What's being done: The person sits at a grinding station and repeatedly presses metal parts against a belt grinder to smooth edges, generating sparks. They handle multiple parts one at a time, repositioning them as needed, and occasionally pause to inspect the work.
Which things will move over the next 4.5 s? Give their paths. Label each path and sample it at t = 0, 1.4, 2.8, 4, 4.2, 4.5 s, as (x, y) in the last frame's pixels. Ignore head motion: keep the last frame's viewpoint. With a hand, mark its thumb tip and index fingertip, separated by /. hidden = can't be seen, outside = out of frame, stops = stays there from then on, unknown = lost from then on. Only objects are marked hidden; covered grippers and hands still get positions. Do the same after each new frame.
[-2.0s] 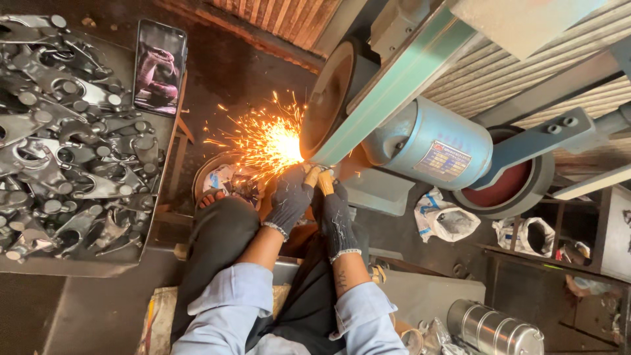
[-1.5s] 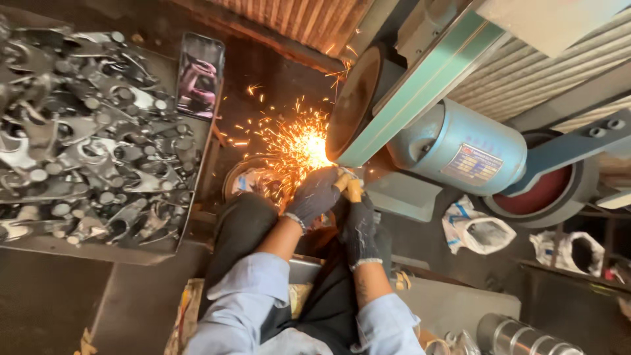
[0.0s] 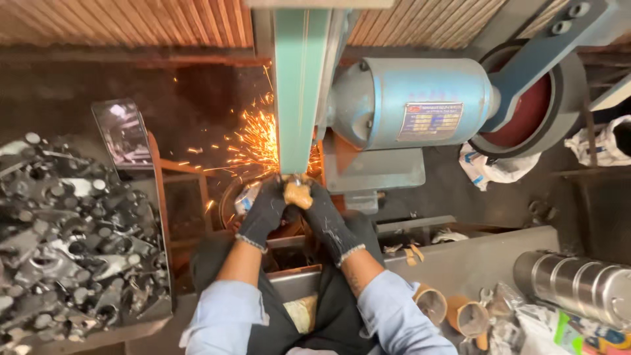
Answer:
metal shift fork: (297, 180) (318, 269) (299, 233) stops
left hand: (303, 189)/(307, 187) (332, 313)/(335, 278) (308, 257)/(296, 229) (309, 259)/(299, 232) (311, 262)/(298, 232) (313, 263)/(299, 229)
right hand: (289, 195)/(285, 182) (322, 272)/(314, 241) (292, 252)/(300, 231) stops

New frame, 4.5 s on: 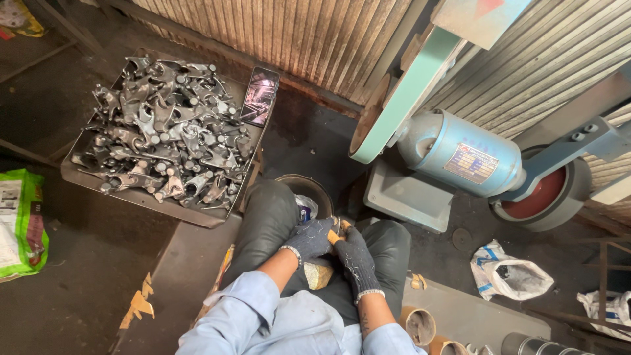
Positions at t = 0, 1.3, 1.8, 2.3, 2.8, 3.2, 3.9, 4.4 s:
metal shift fork: (338, 226) (343, 224) (343, 223) (342, 221) (347, 228) (354, 182) (350, 183) (357, 193)
left hand: (336, 252)/(335, 223) (351, 246)/(352, 222) (350, 249)/(353, 227) (348, 247)/(352, 225) (354, 249)/(356, 228) (358, 169)/(366, 176) (355, 198)/(359, 191) (361, 192)/(367, 188)
right hand: (326, 231)/(336, 223) (349, 223)/(335, 217) (347, 223)/(334, 221) (346, 221)/(331, 219) (353, 224)/(339, 218) (340, 191)/(344, 181) (356, 190)/(345, 192) (360, 193)/(355, 192)

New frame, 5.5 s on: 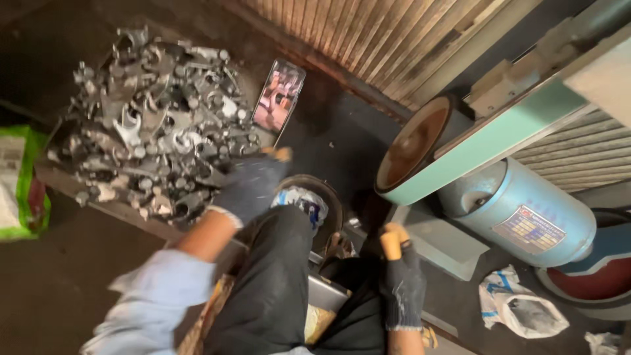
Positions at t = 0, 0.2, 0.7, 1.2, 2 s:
metal shift fork: hidden hidden (325, 245) (357, 297) (363, 319)
left hand: (282, 179)/(283, 165) (258, 183)/(262, 164) (331, 279)/(332, 227) (344, 295)/(349, 266) (332, 292)/(346, 283)
right hand: (388, 240)/(391, 231) (324, 249)/(331, 232) (346, 262)/(326, 251) (356, 316)/(363, 305) (374, 345)/(372, 324)

